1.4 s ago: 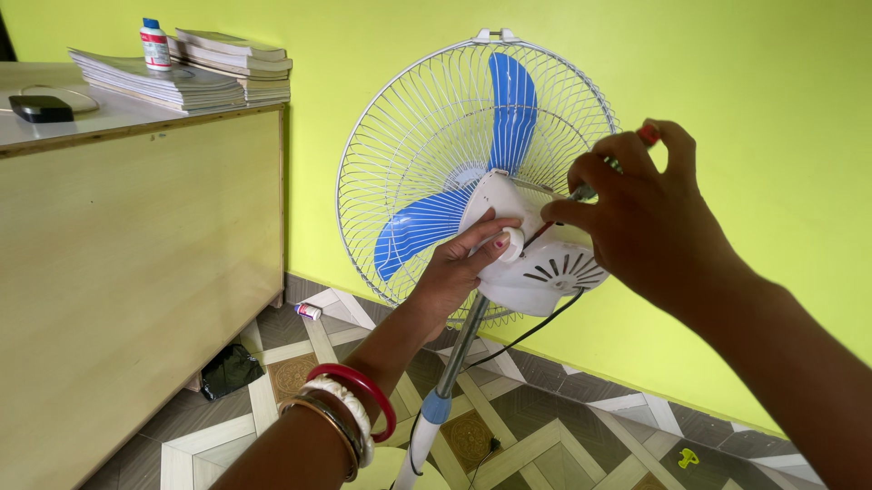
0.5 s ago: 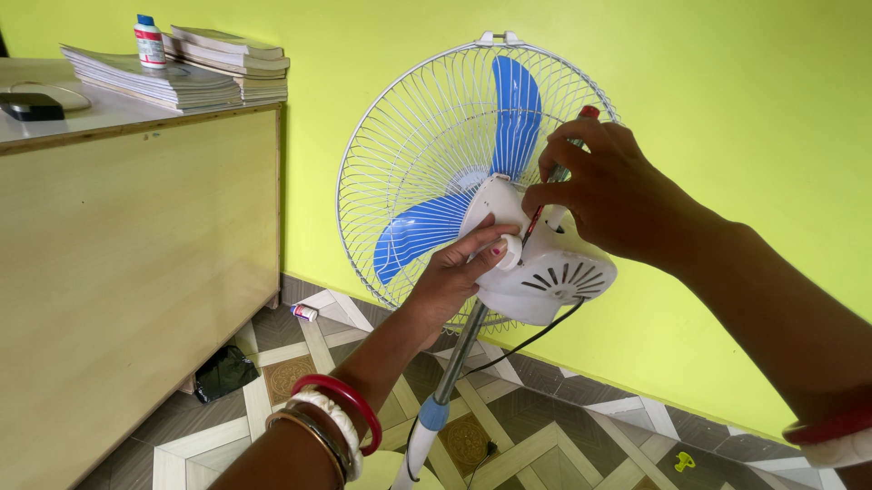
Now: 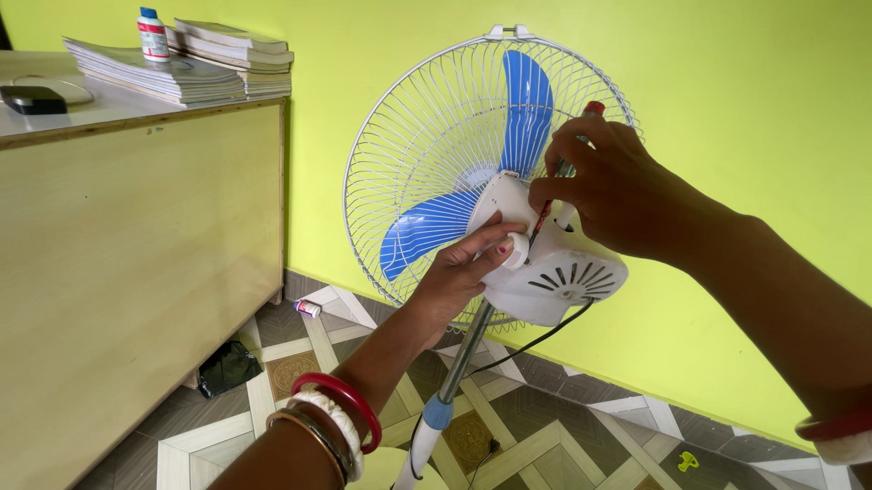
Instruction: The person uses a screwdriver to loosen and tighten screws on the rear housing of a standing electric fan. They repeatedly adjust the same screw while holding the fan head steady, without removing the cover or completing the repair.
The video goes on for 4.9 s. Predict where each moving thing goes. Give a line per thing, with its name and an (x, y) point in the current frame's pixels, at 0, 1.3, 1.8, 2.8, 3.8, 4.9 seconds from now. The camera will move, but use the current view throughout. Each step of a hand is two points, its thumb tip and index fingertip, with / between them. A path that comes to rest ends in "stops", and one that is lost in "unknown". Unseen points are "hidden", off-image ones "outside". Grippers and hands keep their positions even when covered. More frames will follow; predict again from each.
screwdriver with red-capped green handle: (563, 174) (560, 181) (572, 179) (585, 179) (589, 189) (567, 184)
left hand: (508, 245)/(522, 230) (511, 248)/(525, 233) (509, 251)/(522, 236) (568, 283)/(524, 230) (559, 285)/(517, 236) (560, 274)/(520, 215)
right hand: (594, 204)/(546, 207) (588, 211)/(536, 216) (547, 239)/(554, 222) (549, 239)/(558, 221) (544, 237)/(561, 227) (525, 262)/(532, 219)

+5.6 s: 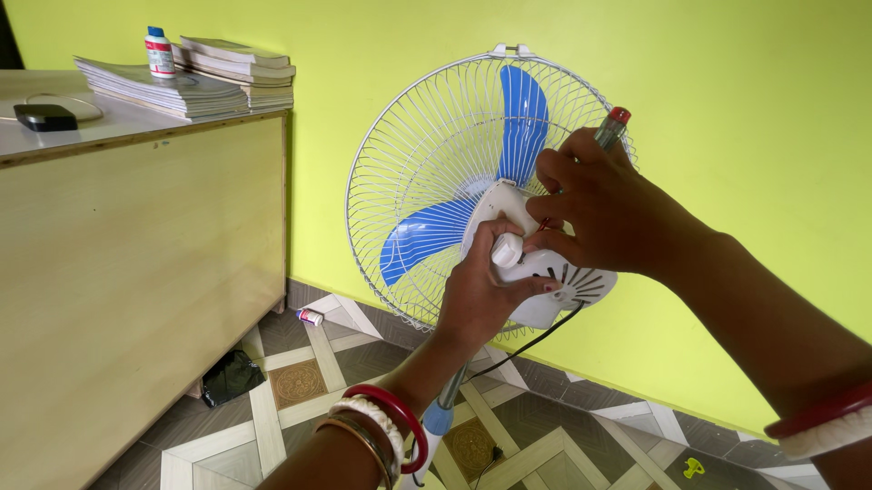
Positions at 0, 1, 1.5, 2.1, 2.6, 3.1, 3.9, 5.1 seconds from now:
screwdriver with red-capped green handle: (574, 178) (576, 184) (588, 184) (625, 230) (631, 202) (594, 195) (579, 199) (598, 222)
left hand: (555, 286)/(518, 235) (554, 284)/(517, 234) (554, 283)/(518, 232) (554, 283)/(517, 235) (551, 284)/(516, 236) (551, 284)/(515, 233) (555, 286)/(519, 232) (545, 267)/(510, 218)
right hand: (535, 251)/(554, 226) (536, 250)/(551, 235) (544, 237)/(553, 220) (582, 240)/(575, 233) (573, 231)/(562, 228) (544, 222)/(550, 235) (538, 237)/(536, 241) (555, 264)/(556, 270)

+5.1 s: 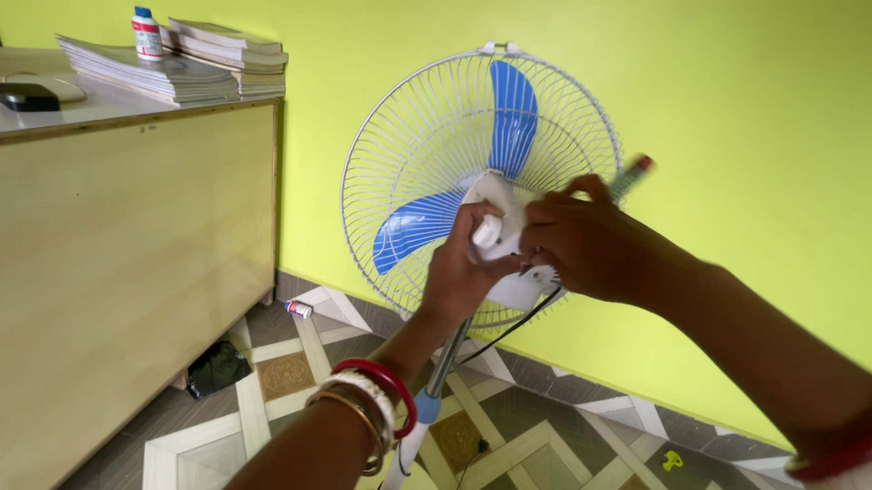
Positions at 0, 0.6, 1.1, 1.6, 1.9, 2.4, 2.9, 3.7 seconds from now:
screwdriver with red-capped green handle: (583, 218) (617, 219) (646, 192) (577, 208) (576, 209) (575, 211) (602, 274) (536, 335)
left hand: (531, 261)/(498, 214) (528, 268)/(497, 220) (520, 270)/(496, 222) (506, 260)/(495, 217) (489, 245)/(492, 216) (512, 272)/(489, 218) (556, 232)/(544, 212) (564, 229)/(545, 227)
right hand: (542, 259)/(541, 265) (566, 179)/(561, 171) (679, 171)/(660, 162) (550, 208)/(562, 209) (554, 206)/(564, 207) (558, 217)/(562, 206) (597, 290)/(607, 258) (527, 344)/(531, 313)

